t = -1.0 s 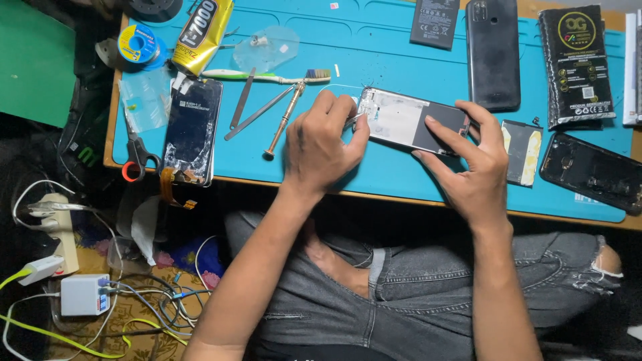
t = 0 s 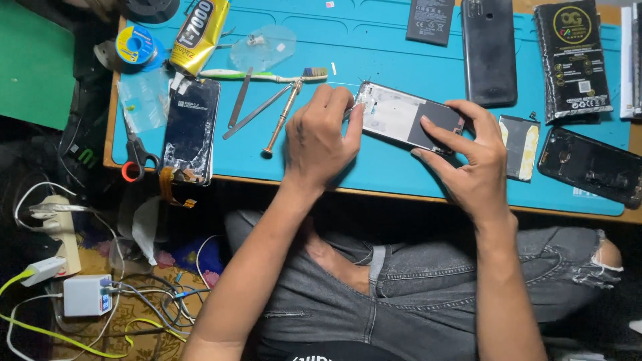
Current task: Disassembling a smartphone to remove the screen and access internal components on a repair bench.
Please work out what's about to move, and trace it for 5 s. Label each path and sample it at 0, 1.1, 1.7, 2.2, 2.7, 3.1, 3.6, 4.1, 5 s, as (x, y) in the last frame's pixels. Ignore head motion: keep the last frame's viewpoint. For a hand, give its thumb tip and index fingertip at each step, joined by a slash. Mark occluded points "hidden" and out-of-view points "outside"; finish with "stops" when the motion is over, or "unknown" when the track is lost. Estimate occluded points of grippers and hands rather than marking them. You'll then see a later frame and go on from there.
curved metal tweezers: (347, 113) (346, 113) (345, 111) (341, 110) (334, 98) (332, 90) (324, 88) (325, 91) (329, 99)
left hand: (358, 106)/(346, 111) (360, 107)/(344, 110) (361, 105)/(344, 109) (356, 100)/(341, 107) (337, 98)/(341, 89) (331, 90)/(335, 86) (322, 86)/(329, 94) (327, 86)/(331, 94) (335, 91)/(336, 97)

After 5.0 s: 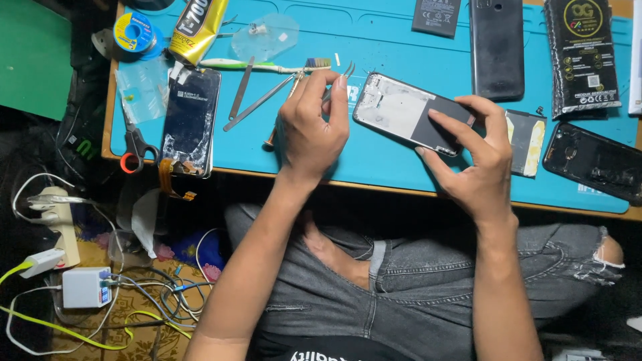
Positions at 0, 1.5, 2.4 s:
curved metal tweezers: (333, 90) (334, 94) (277, 91)
left hand: (339, 82)/(340, 88) (348, 84)/(337, 92) (278, 90)/(280, 82)

